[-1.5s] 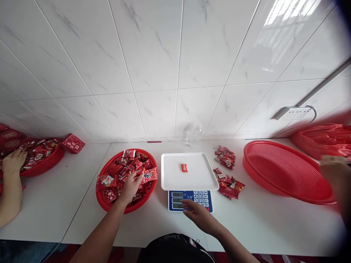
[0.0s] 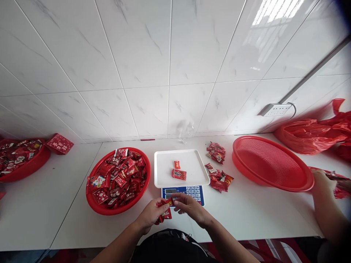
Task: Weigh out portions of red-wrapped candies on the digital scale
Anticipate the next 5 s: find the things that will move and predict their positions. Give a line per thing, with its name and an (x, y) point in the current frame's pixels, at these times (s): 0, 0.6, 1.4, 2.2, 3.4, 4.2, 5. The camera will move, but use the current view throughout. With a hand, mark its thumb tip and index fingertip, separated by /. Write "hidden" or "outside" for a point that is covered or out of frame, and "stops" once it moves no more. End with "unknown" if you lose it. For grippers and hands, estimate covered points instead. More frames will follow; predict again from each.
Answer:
small red and yellow candy: (169, 202) (175, 197) (188, 157) (188, 157) hidden hidden hidden
small red and white candy: (166, 213) (167, 215) (164, 205) (186, 160) hidden hidden hidden
red patterned candy packet: hidden hidden (162, 220) (167, 204) (171, 168) stops
left hand: (170, 203)/(170, 205) (169, 205)/(170, 206) (173, 208)/(171, 204) (173, 210)/(170, 204) (166, 204)/(166, 206) (138, 190)/(137, 178) (130, 183)/(126, 174)
right hand: (174, 201)/(171, 197) (179, 196)/(179, 199) (170, 208)/(167, 206) (170, 206)/(170, 210) (184, 163)/(182, 157) (185, 183)/(180, 181) (179, 201)/(175, 200)

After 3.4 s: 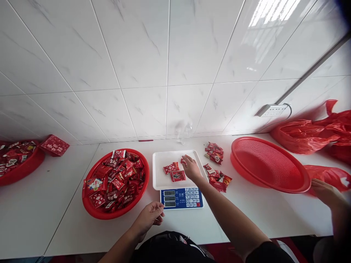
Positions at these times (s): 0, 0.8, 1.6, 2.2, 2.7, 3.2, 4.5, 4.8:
red candy packet with gold emblem: hidden hidden (121, 185) (167, 209) (170, 215) (172, 218) stops
left hand: (165, 207)/(164, 209) (136, 192)/(135, 179) (128, 185)/(123, 176) (174, 210)/(172, 209) (170, 206)/(168, 214) (171, 207)/(171, 217) (172, 204)/(173, 214) (174, 205)/(174, 215)
right hand: (183, 164)/(181, 158) (184, 185)/(179, 182) (178, 203)/(174, 202) (172, 215)/(172, 221) (170, 220)/(172, 229) (174, 216)/(174, 225) (176, 206)/(179, 219) (174, 205)/(180, 219)

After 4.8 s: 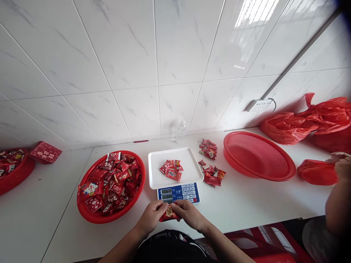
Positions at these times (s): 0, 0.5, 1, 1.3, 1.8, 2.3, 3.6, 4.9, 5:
red candy packet with gold emblem: (169, 213) (169, 212) (169, 213) (170, 212) (170, 208) (173, 187) hidden hidden hidden
long red candy packet with white label: hidden hidden hidden hidden hidden hidden hidden (161, 211) (167, 219)
red candy packet with bold lettering: hidden hidden hidden hidden hidden hidden hidden (155, 218) (161, 226)
left hand: (170, 202)/(170, 213) (168, 201)/(171, 210) (170, 206)/(171, 212) (170, 205)/(170, 215) (170, 204)/(170, 212) (159, 197)/(158, 202) (132, 200)/(131, 201) (161, 201)/(162, 203) (170, 208)/(169, 211)
right hand: (170, 203)/(176, 216) (170, 202)/(176, 215) (170, 201)/(175, 213) (169, 200)/(179, 211) (171, 197)/(176, 209) (176, 185)/(176, 193) (171, 210)/(169, 207) (167, 208)/(166, 212) (167, 210)/(168, 216)

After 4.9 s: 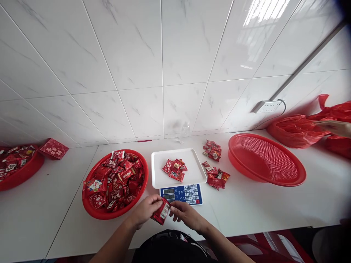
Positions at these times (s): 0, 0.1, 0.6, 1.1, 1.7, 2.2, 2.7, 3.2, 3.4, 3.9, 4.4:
long red candy packet with white label: (163, 210) (169, 219) (172, 209) (174, 209) (172, 210) (183, 178) (182, 174) (187, 174) (186, 173) (182, 176) (180, 174)
red candy packet with bold lettering: (157, 217) (163, 225) (165, 224) (165, 224) (164, 224) (161, 224) stops
left hand: (164, 200)/(164, 202) (172, 207)/(171, 211) (173, 207)/(173, 212) (172, 205)/(174, 213) (174, 210)/(174, 213) (167, 207)/(165, 211) stops
right hand: (170, 207)/(168, 211) (169, 210)/(170, 216) (172, 200)/(176, 208) (174, 197)/(180, 214) (173, 201)/(177, 212) (187, 176)/(187, 183) (187, 174)/(186, 179) (190, 175)/(192, 181) (188, 175)/(189, 180) (188, 177)/(188, 173) (183, 179)/(180, 174)

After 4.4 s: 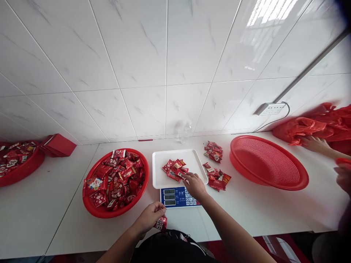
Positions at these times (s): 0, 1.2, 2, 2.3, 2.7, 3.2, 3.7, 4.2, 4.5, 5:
red candy packet with bold lettering: (161, 224) (175, 219) (175, 221) (175, 220) (179, 221) (172, 219) (160, 211) (157, 214) (162, 212) (176, 197)
left hand: (168, 209)/(166, 211) (172, 208)/(172, 215) (172, 208)/(172, 219) (172, 209)/(171, 218) (175, 208)/(175, 220) (166, 205)/(169, 221) (158, 196)/(161, 214) (156, 199)/(157, 218) (161, 198)/(159, 211) (175, 191)/(175, 196)
right hand: (184, 179)/(181, 175) (173, 213)/(176, 226) (173, 212)/(176, 228) (174, 212)/(178, 229) (177, 212)/(179, 227) (171, 210)/(171, 225) (161, 205)/(161, 219) (157, 212)/(158, 223) (162, 210)/(162, 222) (182, 189)/(181, 191)

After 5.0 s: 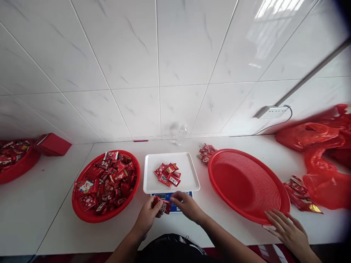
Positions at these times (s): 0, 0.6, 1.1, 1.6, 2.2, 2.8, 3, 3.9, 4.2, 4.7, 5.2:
red candy packet with bold lettering: (162, 206) (146, 212) (142, 207) (134, 203) (138, 212) hidden hidden hidden hidden hidden hidden
portion of red-wrapped candies: (168, 174) (164, 175) (173, 165) (225, 184) (230, 190) stops
handful of red and gold candies: hidden hidden hidden hidden hidden hidden hidden (123, 191) (138, 206) (140, 210) (143, 209)
left hand: (162, 200)/(162, 204) (145, 206)/(146, 210) (141, 202)/(142, 204) (132, 197)/(134, 200) (135, 207)/(137, 209) (119, 185)/(116, 171) (115, 182)/(118, 171) (123, 196)/(125, 191) (140, 208)/(143, 204) (141, 211)/(145, 206) (136, 204)/(146, 198)
right hand: (169, 198)/(170, 199) (156, 179)/(156, 170) (169, 165)/(171, 162) (222, 175)/(229, 171) (141, 215)/(144, 219) (150, 221)/(151, 218) (152, 224)/(153, 221) (146, 218)/(146, 211) (146, 217)/(151, 224) (151, 219)/(153, 223) (156, 218)/(158, 225)

